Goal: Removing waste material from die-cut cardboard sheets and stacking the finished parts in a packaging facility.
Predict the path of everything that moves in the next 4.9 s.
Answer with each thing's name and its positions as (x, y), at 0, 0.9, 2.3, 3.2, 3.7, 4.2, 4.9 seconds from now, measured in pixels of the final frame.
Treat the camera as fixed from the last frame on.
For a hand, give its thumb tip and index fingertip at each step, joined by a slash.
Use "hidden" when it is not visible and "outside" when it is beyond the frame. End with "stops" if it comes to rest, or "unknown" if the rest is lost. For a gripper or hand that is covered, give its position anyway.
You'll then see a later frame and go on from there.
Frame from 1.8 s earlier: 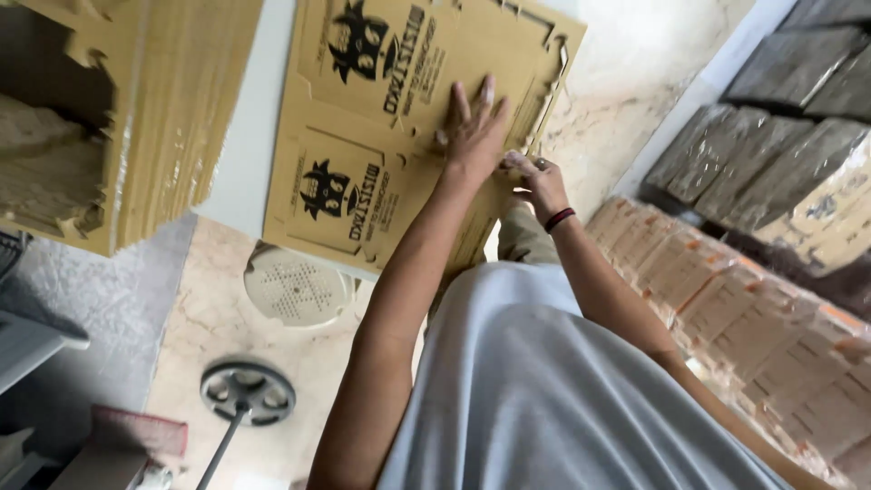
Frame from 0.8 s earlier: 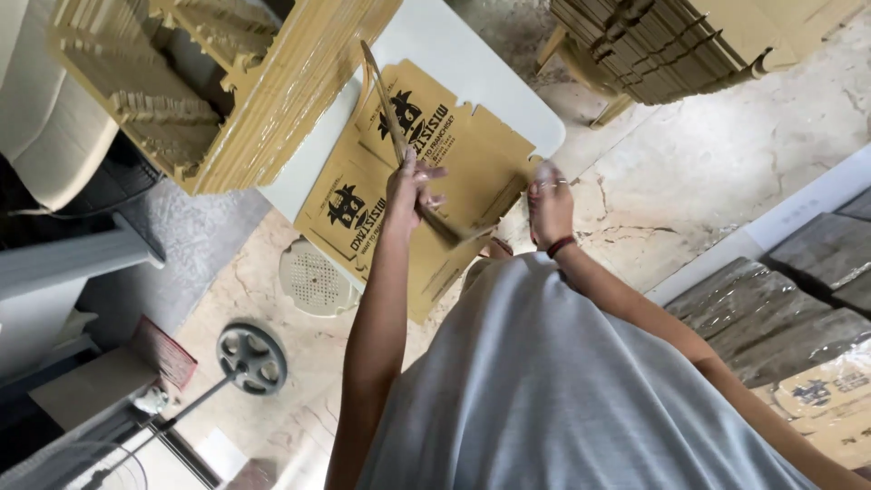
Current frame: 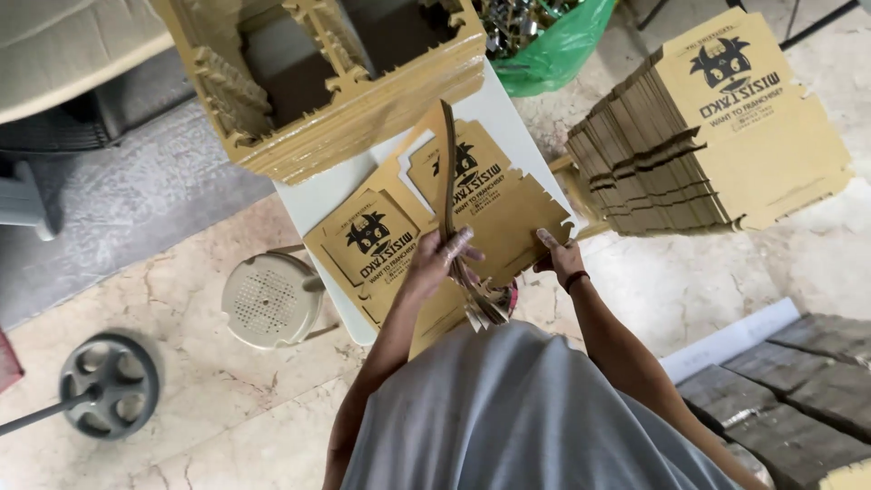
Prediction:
printed die-cut cardboard box blanks: (490, 204) (845, 103) (728, 144) hidden hidden hidden hidden
die-cut cardboard waste frames: (433, 229) (433, 230) (424, 245) (434, 260) (432, 247) stops
left hand: (471, 230)/(464, 243) (548, 203)/(547, 214) (385, 362)/(368, 359) (446, 304)/(399, 270) (436, 298)/(466, 282) (449, 295)/(465, 296) (446, 298)/(462, 296)
right hand: (536, 230)/(542, 240) outside (653, 261)/(648, 270) (459, 312)/(465, 316) (460, 314)/(463, 312) (459, 312)/(464, 314) (451, 321)/(462, 316)

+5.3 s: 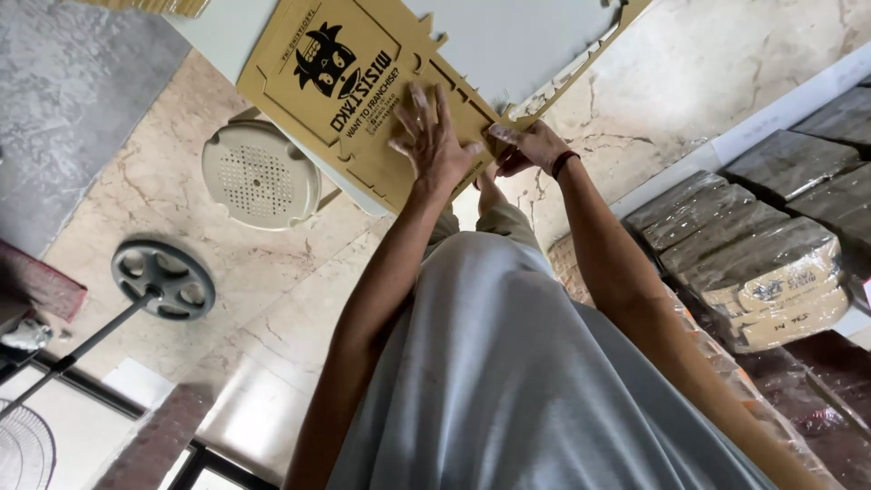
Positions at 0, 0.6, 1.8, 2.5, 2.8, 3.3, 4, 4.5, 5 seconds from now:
die-cut cardboard waste frames: (433, 52) (432, 54) (473, 103) (470, 153) (468, 159) (467, 167) (463, 156) (397, 47) (404, 44)
left hand: (483, 148)/(432, 82) (477, 142)/(432, 80) (406, 177)/(462, 165) (410, 184)/(443, 150) (394, 185)/(441, 147) (395, 180)/(448, 160) (394, 179)/(448, 153) (440, 173)/(426, 160) (496, 162)/(495, 81)
right hand: (490, 128)/(490, 147) (493, 134)/(493, 144) (433, 195)/(444, 218) (405, 216)/(415, 214) (401, 211)/(415, 195) (411, 203)/(405, 230) (403, 209)/(408, 231) (399, 204)/(386, 236) (393, 212)/(396, 239)

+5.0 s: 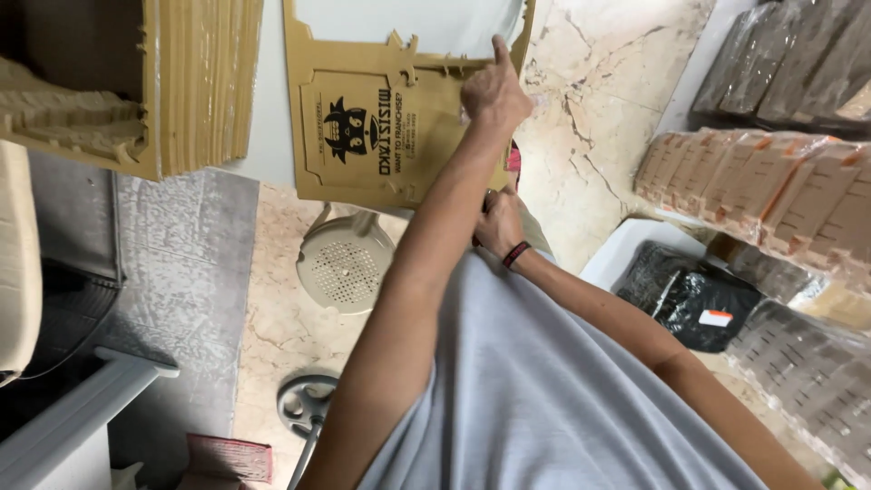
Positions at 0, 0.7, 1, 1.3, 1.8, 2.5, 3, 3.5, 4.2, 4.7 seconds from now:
printed die-cut cardboard box blanks: (406, 133) (406, 133) (422, 141) (435, 142) (596, 100) hidden outside outside stops
die-cut cardboard waste frames: (406, 57) (412, 51) (402, 45) (385, 53) (367, 18) (379, 22) (386, 15) (397, 36) (416, 6) outside
left hand: (536, 101)/(493, 37) (482, 58)/(476, 57) (442, 35)/(436, 23) (398, 7)/outside (414, 24)/(418, 14) (473, 72)/(477, 63) (477, 90)/(466, 52) (490, 82)/(483, 58) (440, 160)/(444, 155) (377, 174)/(392, 183)
right hand: (473, 199)/(490, 220) (552, 129)/(534, 141) (487, 136)/(498, 148) (498, 139)/(527, 161) (685, 87)/(682, 95) unknown

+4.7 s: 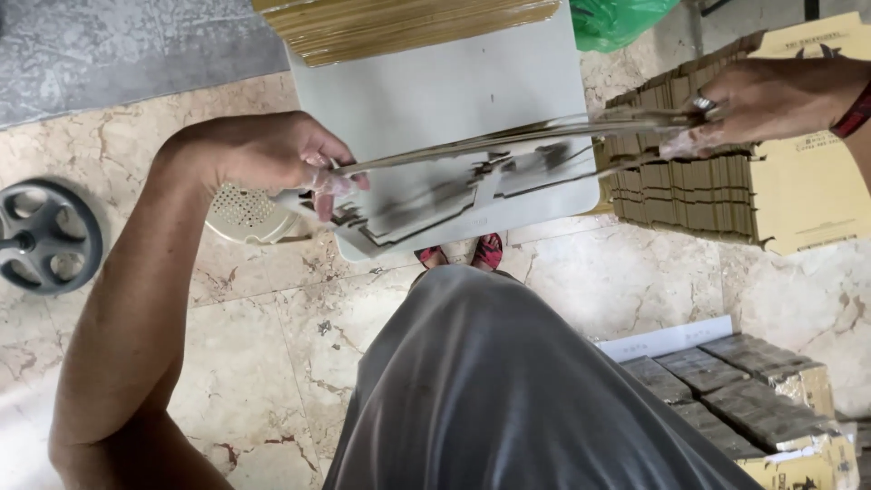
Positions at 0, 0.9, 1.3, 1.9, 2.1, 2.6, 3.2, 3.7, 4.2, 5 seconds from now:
die-cut cardboard waste frames: (497, 157) (510, 156) (503, 181) (506, 191) (517, 181) (488, 120) (445, 159) (449, 167) (446, 168) (453, 176)
left hand: (357, 189)/(356, 200) (319, 154)/(349, 135) (337, 186)/(350, 197) (372, 221)/(346, 233) (348, 187)/(356, 193) (331, 173)/(322, 168) (389, 286)/(378, 257) (345, 217)/(343, 175) (339, 217)/(349, 190) (344, 227)/(349, 191)
right hand: (674, 150)/(710, 155) (691, 166)/(728, 181) (697, 219)/(714, 232) (762, 215)/(745, 208) (737, 204)/(723, 208) (680, 109)/(686, 99) (558, 252)/(560, 244) (566, 245)/(570, 231) (555, 203)/(582, 191) (561, 173)/(550, 154)

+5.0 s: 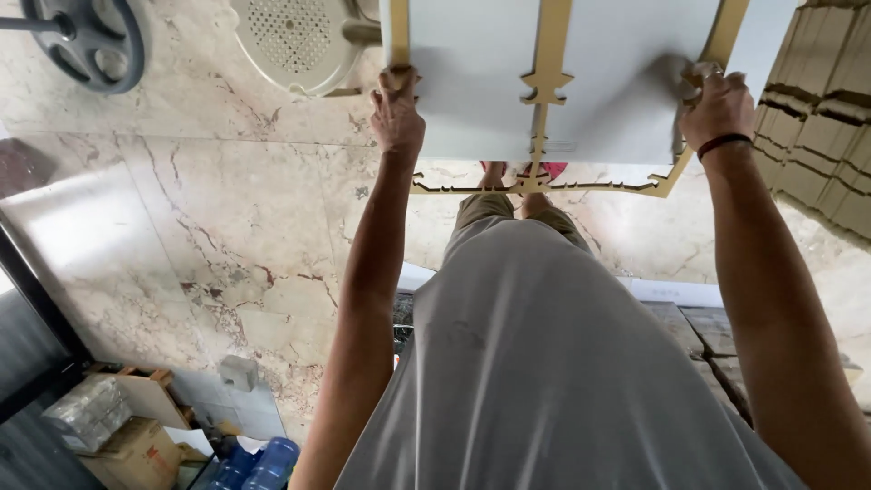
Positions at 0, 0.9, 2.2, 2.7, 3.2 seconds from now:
die-cut cardboard waste frames: (547, 75) (547, 80) (585, 72) outside outside
left hand: (396, 110)/(411, 65) (422, 129)/(380, 84) (368, 94)/(371, 77) outside outside
right hand: (693, 105)/(691, 74) (691, 112)/(688, 87) outside/(861, 42) unknown

